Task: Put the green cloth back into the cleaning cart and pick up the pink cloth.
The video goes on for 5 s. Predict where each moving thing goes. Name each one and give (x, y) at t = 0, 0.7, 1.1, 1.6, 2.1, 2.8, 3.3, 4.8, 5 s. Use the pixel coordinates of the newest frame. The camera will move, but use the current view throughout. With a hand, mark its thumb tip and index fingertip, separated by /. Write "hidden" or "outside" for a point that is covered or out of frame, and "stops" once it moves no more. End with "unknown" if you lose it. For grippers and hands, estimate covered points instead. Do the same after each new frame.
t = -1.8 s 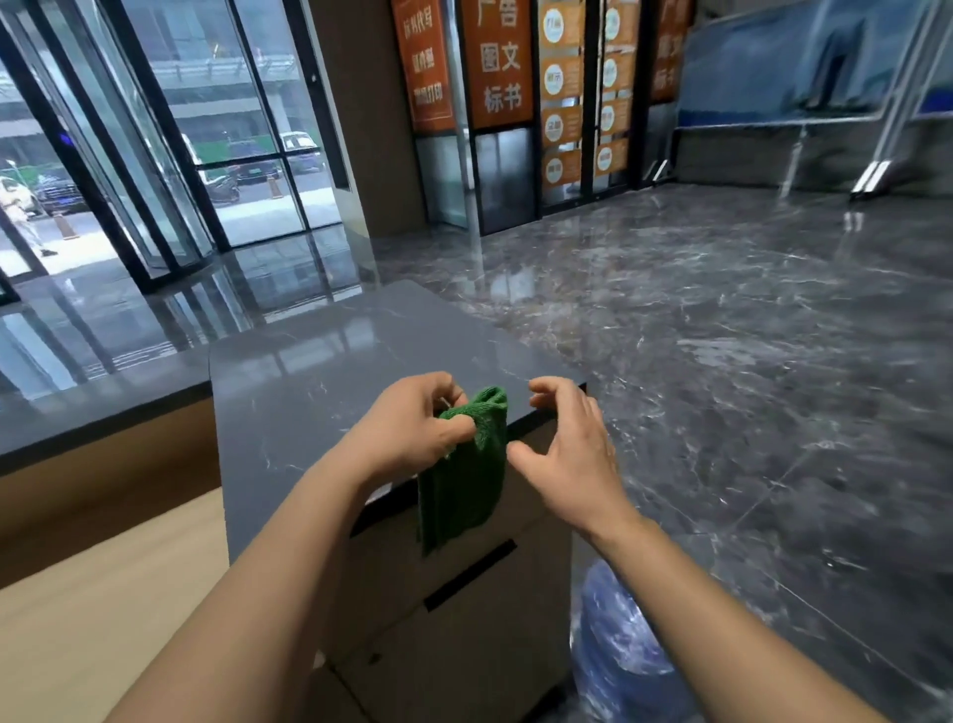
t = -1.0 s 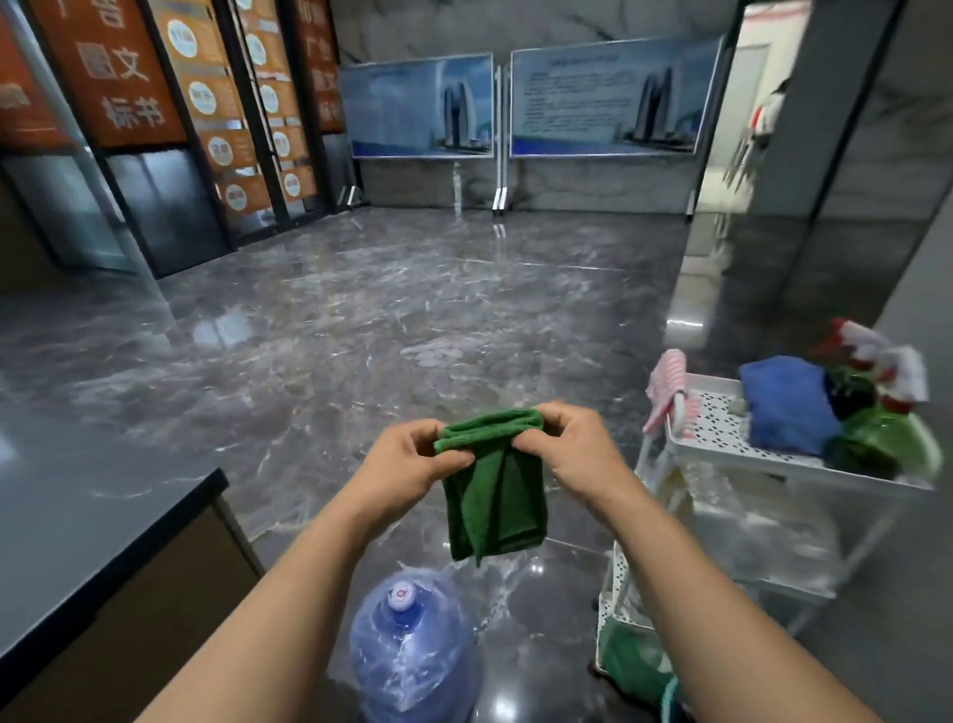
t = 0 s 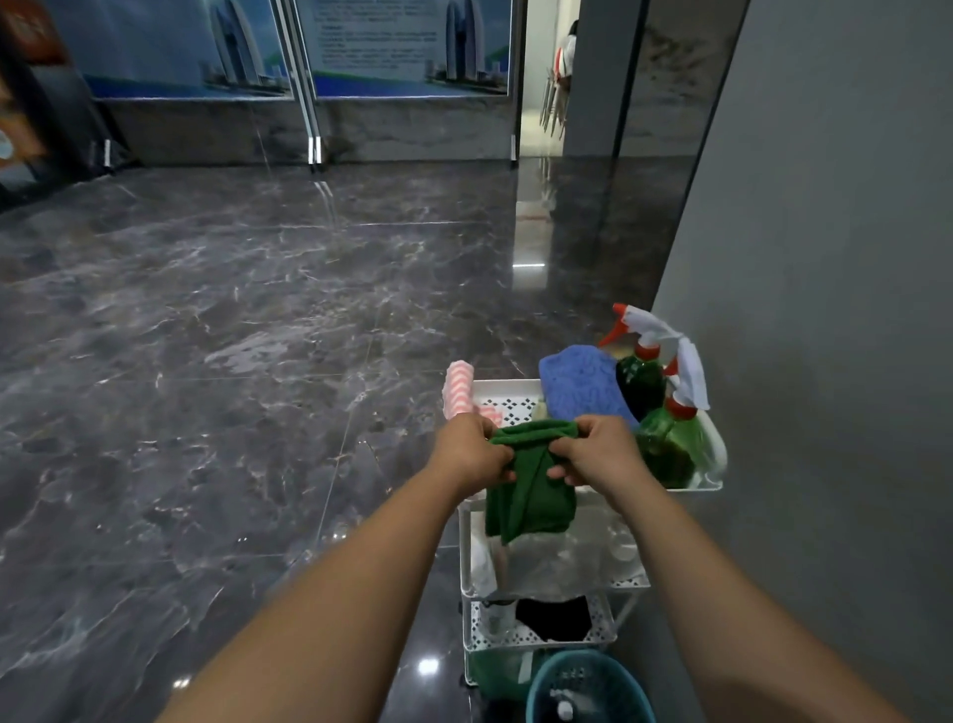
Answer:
green cloth: (532, 479) (540, 508) (522, 502) (522, 502) (522, 502) (522, 502) hidden hidden hidden
pink and white zigzag cloth: (462, 392) (462, 392) (462, 392) (463, 413) (457, 369) (298, 350) outside hidden hidden
left hand: (504, 457)/(505, 456) (519, 487)/(524, 476) (455, 395)/(462, 389) (393, 417)/(397, 418) (395, 386)/(397, 401) (249, 396)/(232, 375) outside unknown
right hand: (557, 449)/(555, 449) (547, 457)/(539, 469) (522, 399)/(515, 413) (459, 384)/(473, 398) (449, 333)/(460, 344) (298, 314)/(313, 324) outside unknown

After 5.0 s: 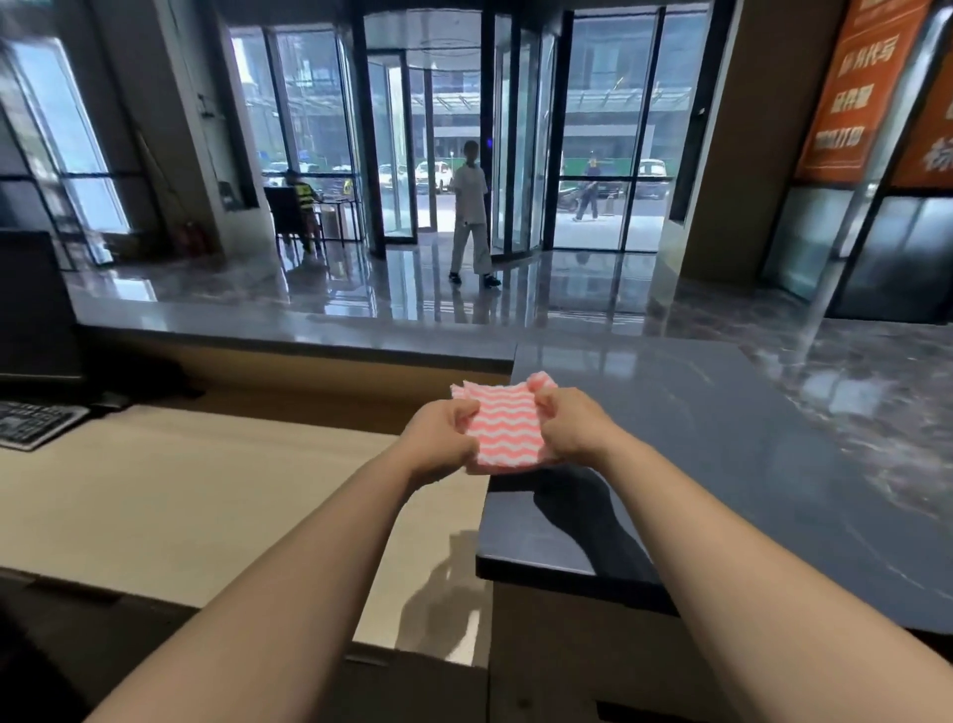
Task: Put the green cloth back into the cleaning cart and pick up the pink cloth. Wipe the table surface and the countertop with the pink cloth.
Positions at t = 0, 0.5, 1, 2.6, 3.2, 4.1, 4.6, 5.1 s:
pink and white zigzag cloth: (505, 425) (410, 403) (372, 432) (437, 421) (417, 419) (451, 436) (422, 449) (444, 462)
left hand: (466, 456)/(475, 405) (370, 419)/(386, 382) (335, 442)/(357, 425) (341, 478)/(347, 424) (340, 480)/(346, 425) (341, 479)/(346, 424) (341, 483)/(345, 439) (318, 511)/(321, 475)
right hand: (546, 415)/(527, 388) (438, 405)/(438, 378) (391, 442)/(401, 428) (412, 423)/(432, 410) (390, 412)/(391, 419) (429, 436)/(438, 445) (399, 448)/(412, 430) (420, 455)/(441, 437)

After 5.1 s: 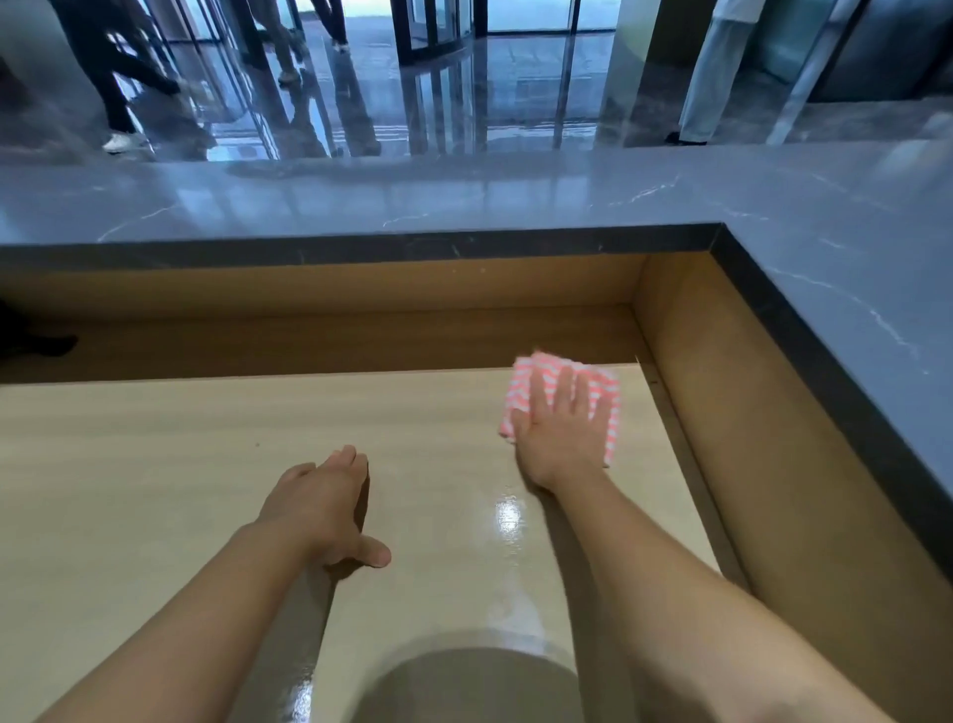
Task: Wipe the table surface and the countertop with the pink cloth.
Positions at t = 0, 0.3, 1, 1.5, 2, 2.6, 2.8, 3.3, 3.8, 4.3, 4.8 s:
pink and white zigzag cloth: (561, 408) (422, 454) (631, 440) (443, 495) (643, 482) (430, 563) (569, 553) (575, 579) (554, 596) (602, 625) (541, 682)
left hand: (399, 553)/(369, 475) (393, 557)/(374, 497) (394, 559)/(363, 490) (397, 550)/(365, 488) (395, 554)/(363, 482) (389, 679)/(352, 608) (393, 677)/(350, 611) (394, 677)/(363, 593) (393, 672)/(363, 585) (394, 673)/(364, 579) (393, 675)/(361, 590)
right hand: (521, 406)/(542, 366) (375, 468)/(387, 415) (591, 437)/(612, 396) (403, 513)/(413, 455) (604, 479)/(622, 432) (387, 583)/(399, 514) (524, 562)/(537, 496) (526, 576)/(552, 510) (504, 609)/(520, 535) (549, 618)/(581, 551) (487, 695)/(510, 605)

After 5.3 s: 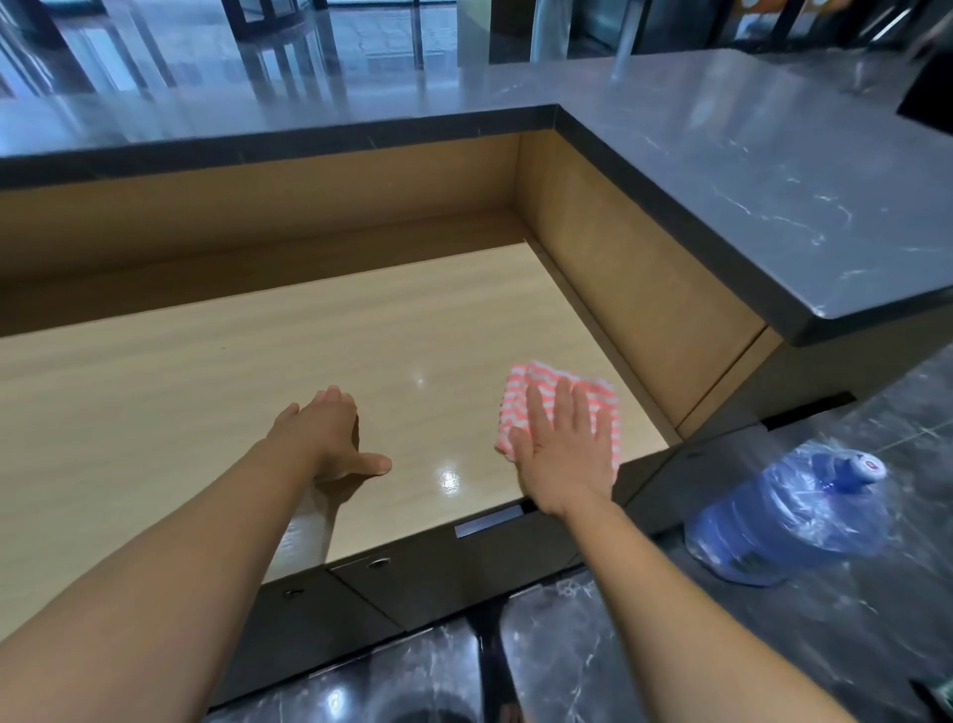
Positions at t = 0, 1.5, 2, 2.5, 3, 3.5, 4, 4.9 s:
pink and white zigzag cloth: (560, 419) (417, 477) (206, 529) (297, 472) (254, 468) (263, 433) (301, 405) (354, 359)
left hand: (393, 458)/(349, 415) (275, 497)/(309, 476) (87, 515)/(123, 495) (83, 497)/(130, 453) (91, 501)/(134, 449) (85, 496)/(137, 448) (72, 497)/(118, 445) (81, 468)/(107, 440)
right hand: (522, 419)/(539, 375) (368, 493)/(382, 430) (139, 559)/(162, 484) (247, 495)/(277, 429) (205, 478)/(235, 419) (218, 453)/(234, 399) (256, 407)/(288, 362) (316, 367)/(338, 330)

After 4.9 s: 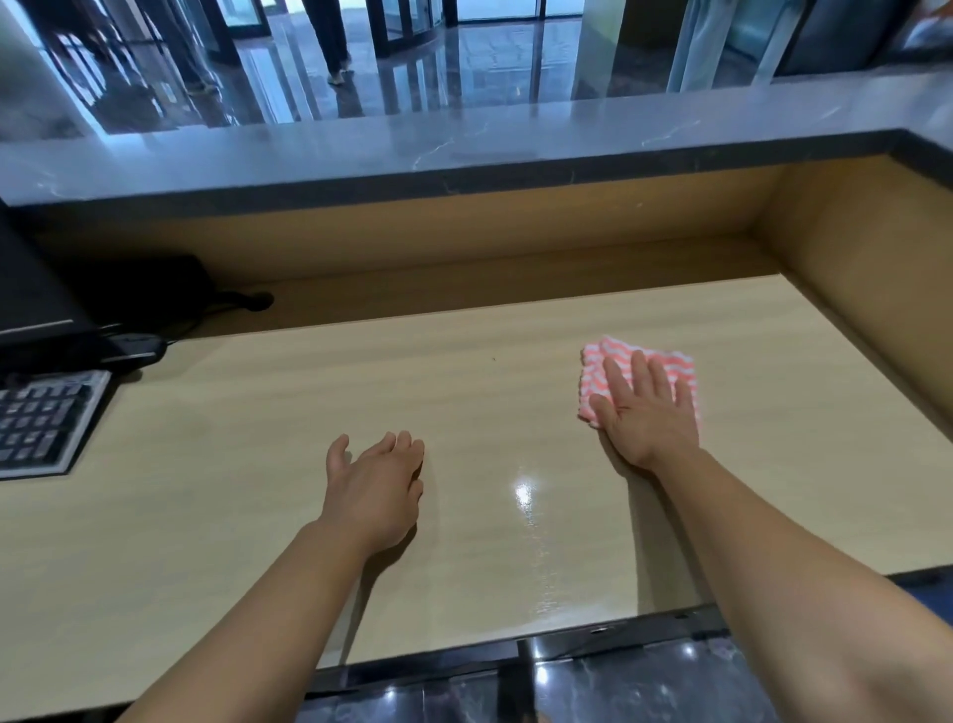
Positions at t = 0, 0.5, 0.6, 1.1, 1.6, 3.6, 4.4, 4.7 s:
pink and white zigzag cloth: (637, 388) (440, 386) (451, 381) (614, 329) (440, 351) (485, 283) (490, 276) (401, 287)
left hand: (410, 465)/(417, 440) (401, 455)/(420, 430) (412, 447)/(416, 432) (436, 408)/(392, 351) (434, 413)/(410, 376) (410, 380)/(362, 317) (368, 389)/(320, 326) (307, 415)/(255, 355)
right hand: (599, 392)/(613, 354) (405, 405)/(406, 362) (422, 400)/(421, 357) (581, 336)/(590, 304) (400, 365)/(406, 326) (458, 304)/(477, 304) (453, 284)/(473, 263) (361, 300)/(388, 287)

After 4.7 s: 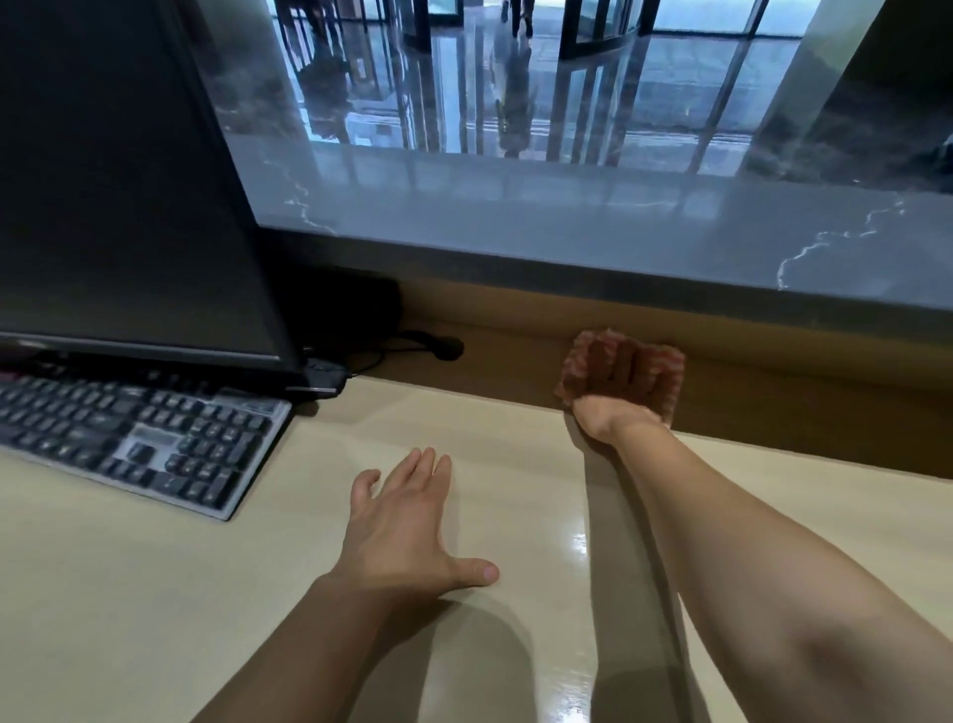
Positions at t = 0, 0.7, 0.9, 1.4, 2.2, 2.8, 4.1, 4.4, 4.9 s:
pink and white zigzag cloth: (621, 380) (483, 398) (594, 390) (539, 410) (527, 470) (513, 496) (497, 618) (322, 678) (670, 702)
left hand: (502, 556)/(446, 437) (459, 667)/(406, 524) (462, 666)/(402, 514) (460, 662)/(397, 512) outside/(351, 612) outside/(337, 651) outside outside outside
right hand: (571, 386)/(597, 370) (443, 417)/(449, 380) (552, 404)/(563, 411) (497, 422)/(509, 386) (479, 489)/(489, 432) (457, 503)/(485, 447) (429, 628)/(467, 550) outside/(275, 631) (599, 701)/(631, 614)

